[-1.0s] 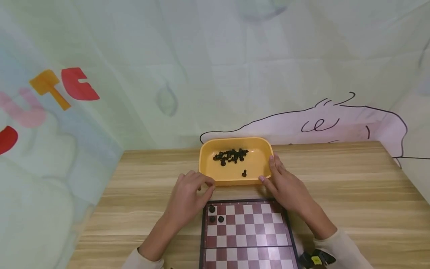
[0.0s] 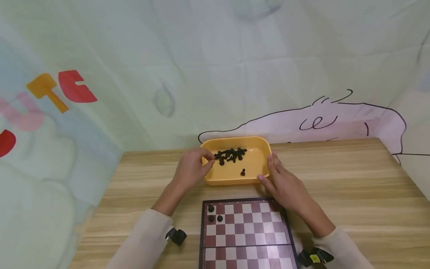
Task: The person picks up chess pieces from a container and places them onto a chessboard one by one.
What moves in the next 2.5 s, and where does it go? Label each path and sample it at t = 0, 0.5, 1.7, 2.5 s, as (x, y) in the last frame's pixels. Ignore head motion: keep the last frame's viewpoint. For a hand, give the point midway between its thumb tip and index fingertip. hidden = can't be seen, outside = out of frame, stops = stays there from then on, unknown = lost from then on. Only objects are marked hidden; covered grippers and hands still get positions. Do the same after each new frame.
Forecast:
left hand: (206, 160) (210, 154) (216, 158) (215, 159)

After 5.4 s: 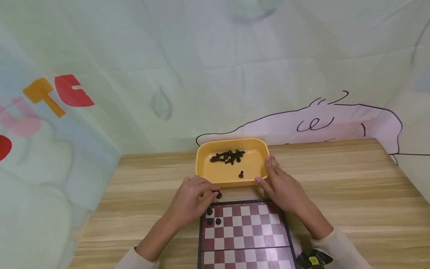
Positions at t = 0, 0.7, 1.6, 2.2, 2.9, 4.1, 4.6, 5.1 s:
black chess piece: (219, 195) (219, 203) (219, 209) stops
left hand: (212, 192) (212, 201) (212, 207) (213, 208) (213, 209) (213, 208) (211, 197) (212, 186)

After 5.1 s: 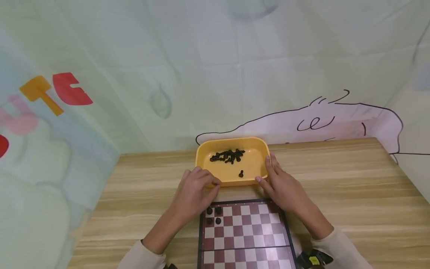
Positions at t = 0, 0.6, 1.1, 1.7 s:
left hand: (212, 185) (213, 177) (211, 168) (214, 159)

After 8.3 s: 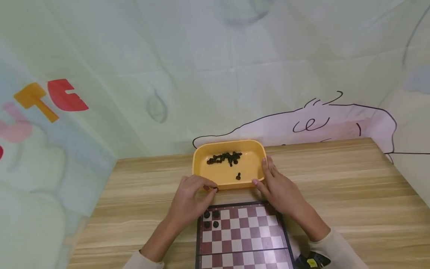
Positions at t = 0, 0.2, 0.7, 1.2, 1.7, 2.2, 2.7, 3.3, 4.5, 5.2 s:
small black chess pawn: (216, 190) (219, 194) (223, 204) (224, 213) (226, 219) (226, 222) stops
left hand: (208, 188) (210, 193) (214, 202) (216, 211) (218, 218) (219, 221) (220, 223) (219, 222) (215, 208) (209, 201)

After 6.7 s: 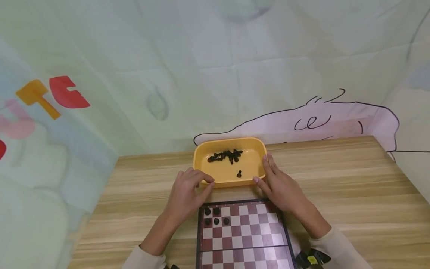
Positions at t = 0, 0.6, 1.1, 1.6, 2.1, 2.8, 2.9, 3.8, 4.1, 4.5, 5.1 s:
left hand: (206, 183) (207, 175) (206, 170) (206, 164) (203, 159) (203, 153) (204, 153) (211, 152) stops

